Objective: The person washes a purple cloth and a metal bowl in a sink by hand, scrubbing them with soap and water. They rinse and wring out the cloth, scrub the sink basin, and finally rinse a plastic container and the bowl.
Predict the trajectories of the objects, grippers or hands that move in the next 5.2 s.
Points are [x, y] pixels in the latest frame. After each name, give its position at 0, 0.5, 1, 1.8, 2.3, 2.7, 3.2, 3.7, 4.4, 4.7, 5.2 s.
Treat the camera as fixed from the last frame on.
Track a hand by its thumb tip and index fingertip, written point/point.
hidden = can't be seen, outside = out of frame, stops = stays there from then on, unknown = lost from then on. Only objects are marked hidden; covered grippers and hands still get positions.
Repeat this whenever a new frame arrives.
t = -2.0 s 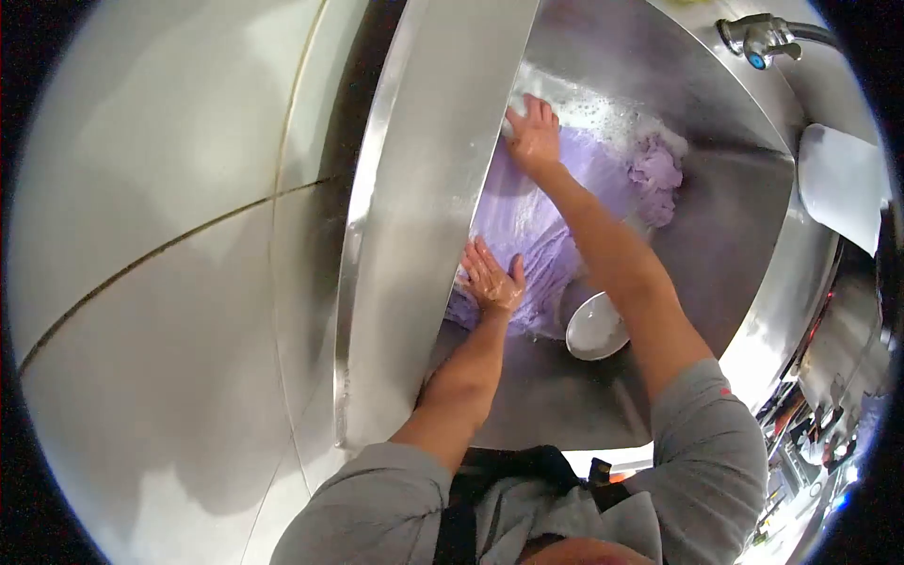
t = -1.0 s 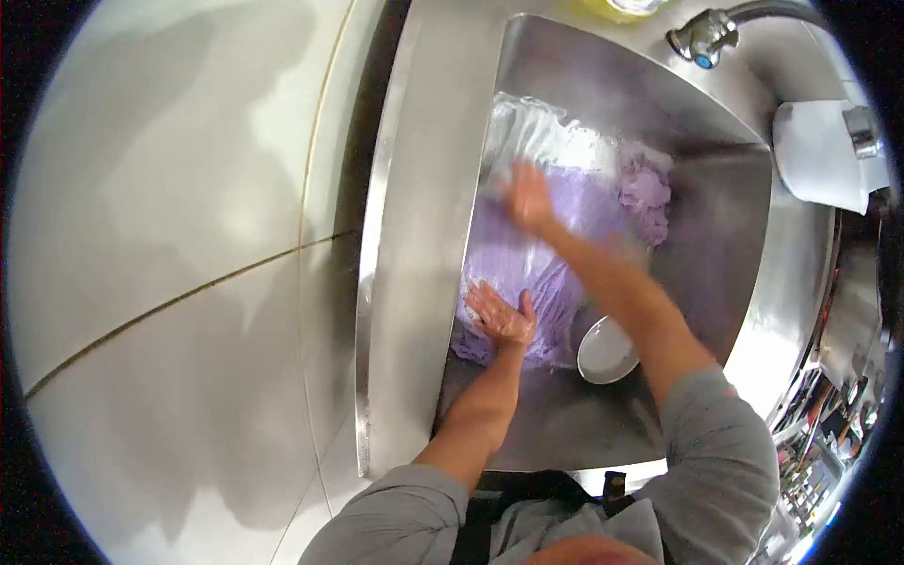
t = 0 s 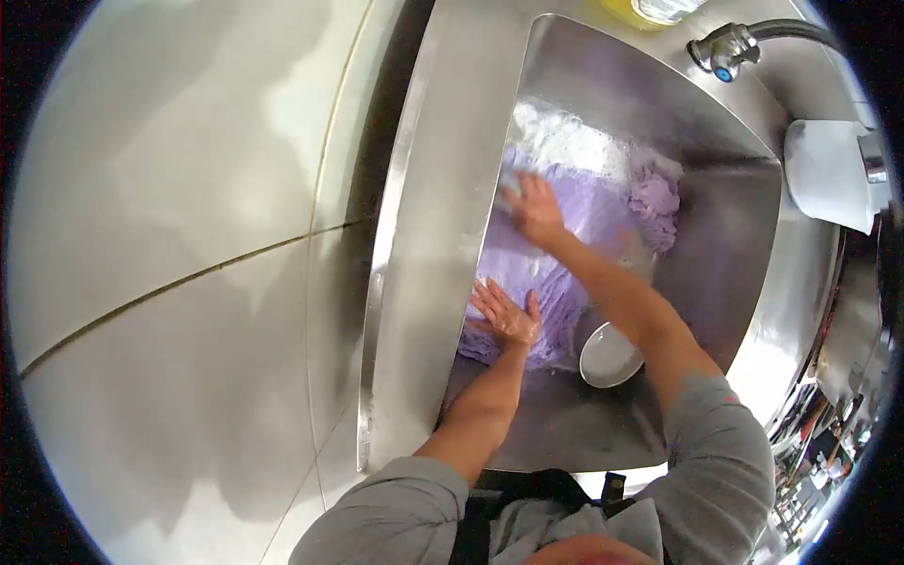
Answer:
large purple cloth: [534, 257] [534, 256] [537, 259] [543, 266] [534, 255] [522, 250] [548, 266] [546, 271] [549, 252] [545, 275] [535, 279]
pale blue scrub brush: [511, 192] [551, 171] [563, 176] [508, 221] [522, 183] [607, 197] [557, 197] [523, 204] [647, 207] [595, 179] [570, 181]
right hand: [517, 204]/[501, 185] [541, 213]/[538, 190] [553, 201]/[544, 179] [520, 236]/[497, 211] [525, 201]/[516, 174] [601, 188]/[605, 184] [577, 190]/[576, 166] [538, 186]/[545, 164] [639, 208]/[644, 197] [579, 205]/[569, 183] [558, 213]/[544, 188]

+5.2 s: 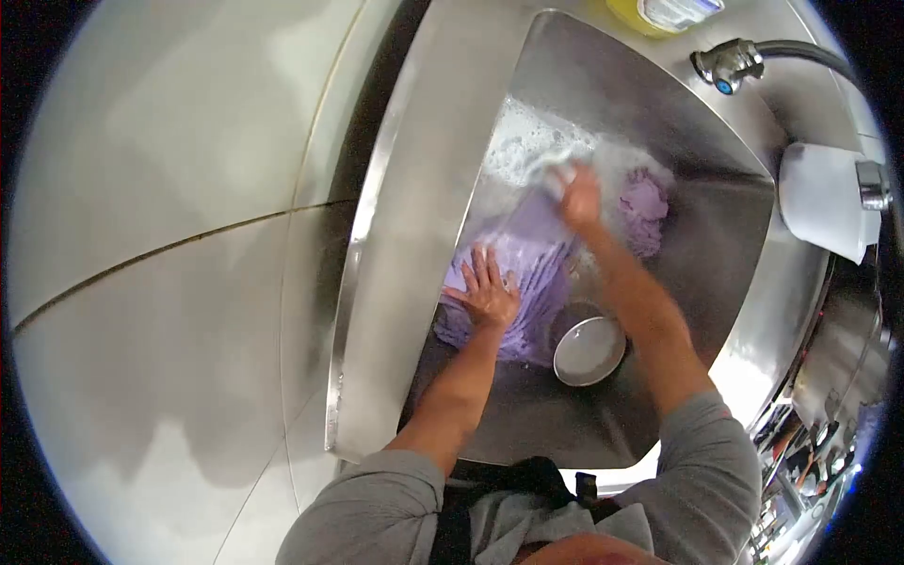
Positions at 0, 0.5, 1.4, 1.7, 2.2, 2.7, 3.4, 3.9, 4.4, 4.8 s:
pale blue scrub brush: [559, 178] [510, 180] [550, 182] [502, 216] [542, 158] [543, 162] [528, 199] [522, 193] [536, 160] [528, 166]
right hand: [544, 208]/[532, 183] [511, 187]/[506, 163] [545, 203]/[543, 178] [513, 217]/[508, 197] [535, 197]/[532, 172] [543, 181]/[535, 148] [534, 215]/[520, 189] [520, 204]/[516, 182] [522, 191]/[516, 168] [530, 182]/[524, 156]

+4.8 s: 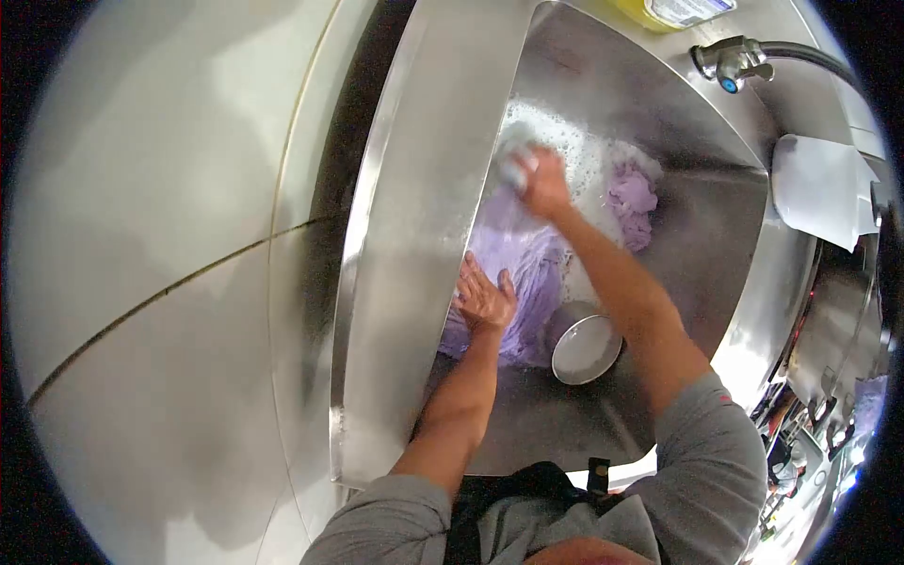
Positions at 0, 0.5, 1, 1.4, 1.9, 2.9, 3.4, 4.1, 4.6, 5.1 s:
large purple cloth: [506, 274] [513, 258] [515, 240] [515, 230] [511, 239] [509, 244] [513, 243] [506, 238] [519, 239] [510, 233]
pale blue scrub brush: [514, 164] [547, 201] [548, 164] [468, 277] [513, 143] [509, 162] [480, 182] [480, 210] [492, 155] [610, 208]
left hand: [502, 269]/[464, 253] [538, 185]/[521, 149] [506, 243]/[476, 219] [502, 295]/[466, 284] [503, 291]/[466, 276] [498, 282]/[456, 266] [500, 284]/[456, 268] [497, 286]/[457, 269] [498, 283]/[459, 265] [555, 211]/[548, 178]
right hand: [517, 181]/[509, 154] [551, 218]/[548, 187] [533, 189]/[536, 163] [493, 229]/[481, 207] [524, 164]/[509, 131] [493, 213]/[491, 191] [481, 203]/[468, 177] [485, 205]/[479, 181] [501, 168]/[492, 137] [600, 199]/[607, 193]

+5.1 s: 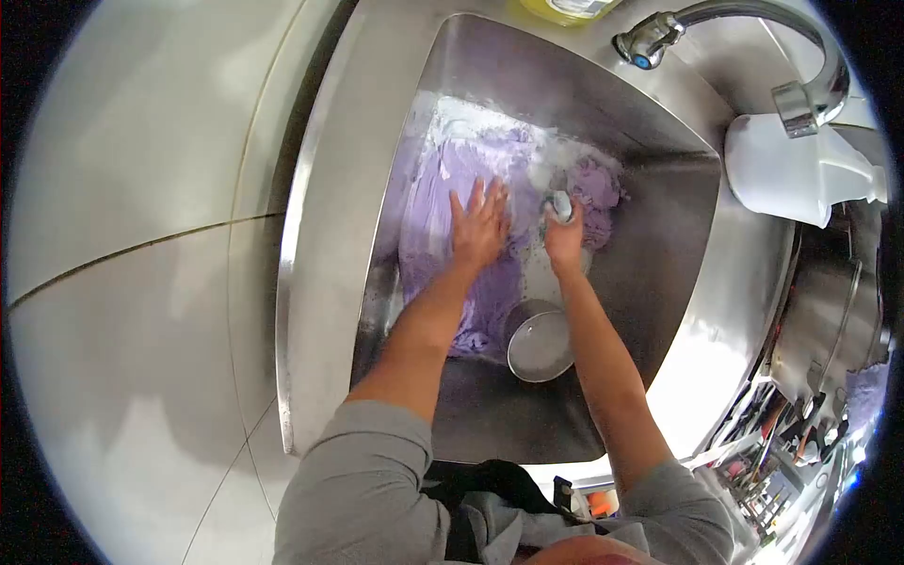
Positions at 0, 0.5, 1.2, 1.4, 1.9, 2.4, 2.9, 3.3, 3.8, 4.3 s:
pale blue scrub brush: [561, 206] [513, 198] [468, 212] [437, 244] [505, 184] [492, 168] [518, 165] [455, 212] [541, 175] [426, 213]
left hand: [506, 211]/[499, 180] [462, 207]/[451, 182] [451, 279]/[415, 261] [455, 281]/[419, 263] [453, 281]/[419, 260] [453, 280]/[420, 261] [454, 281]/[421, 261] [453, 281]/[420, 261] [460, 230]/[435, 206] [447, 288]/[404, 283]
right hand: [550, 198]/[558, 192] [511, 204]/[524, 181] [472, 222]/[470, 202] [455, 223]/[453, 203] [503, 196]/[505, 178] [482, 189]/[486, 172] [499, 180]/[503, 161] [519, 190]/[527, 162] [495, 224]/[495, 203] [422, 238]/[418, 214]

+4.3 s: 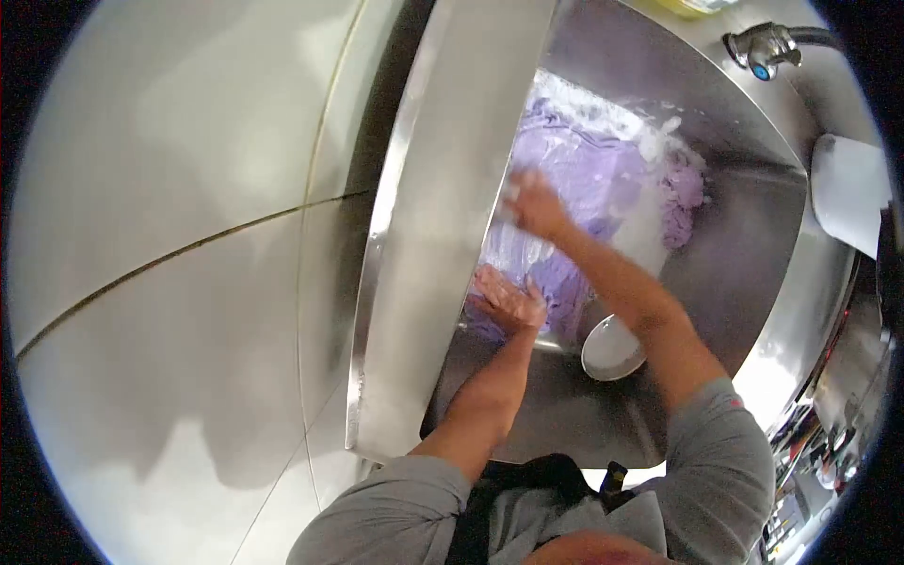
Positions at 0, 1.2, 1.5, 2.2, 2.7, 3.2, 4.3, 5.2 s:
large purple cloth: [551, 219] [558, 217] [545, 213] [549, 226] [541, 211] [537, 210] [538, 214] [574, 190]
pale blue scrub brush: [508, 195] [608, 339] [537, 234] [523, 170] [593, 156] [652, 217] [567, 172] hidden
left hand: [527, 277]/[483, 268] [565, 226]/[555, 192] [526, 261]/[506, 233] [538, 277]/[495, 257] [589, 236]/[575, 207] [564, 171]/[554, 141] [536, 264]/[499, 242] [590, 158]/[567, 129]
right hand: [504, 222]/[500, 195] [602, 356]/[607, 346] [572, 206]/[591, 179] [523, 183]/[518, 160] [576, 155]/[581, 144] [638, 219]/[652, 205] [562, 173]/[568, 157] [506, 243]/[515, 214]

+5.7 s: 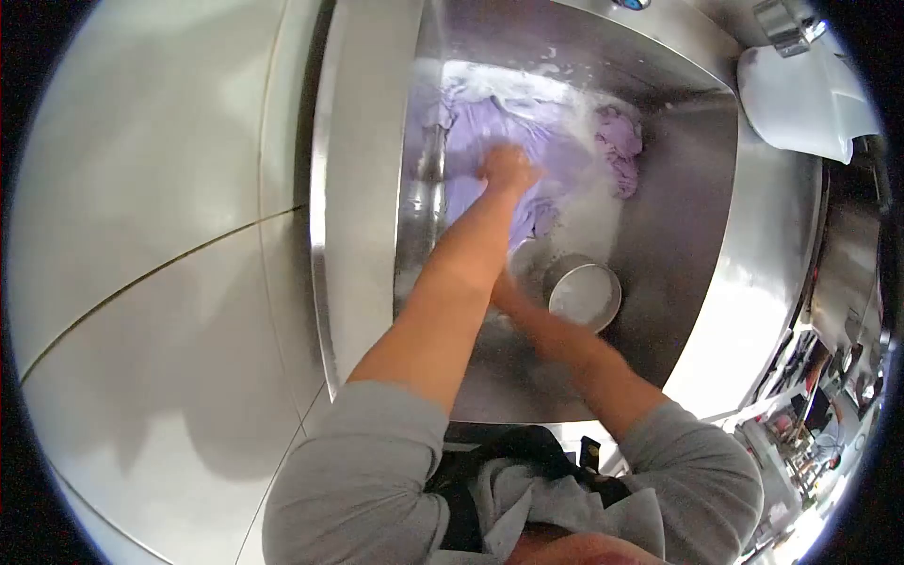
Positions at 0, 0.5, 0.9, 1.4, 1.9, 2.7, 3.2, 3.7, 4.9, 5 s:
large purple cloth: [500, 172] [493, 171] [477, 160] [470, 164] [476, 163] [466, 164] [467, 170] [474, 166] [475, 176] [474, 174]
left hand: [539, 166]/[513, 139] [543, 153]/[519, 127] [524, 132]/[488, 108] [520, 172]/[499, 144] [525, 148]/[501, 123] [514, 134]/[495, 113] [520, 148]/[498, 117] [515, 149]/[495, 119] [488, 169]/[477, 158] [462, 221]/[449, 210]
right hand: [465, 267]/[462, 245] [471, 277]/[470, 253] [470, 192]/[472, 168] [448, 253]/[457, 228] [502, 200]/[498, 183] [487, 248]/[480, 226] [477, 227]/[479, 208] [451, 248]/[452, 232] [489, 277]/[484, 262] [489, 264]/[484, 247]

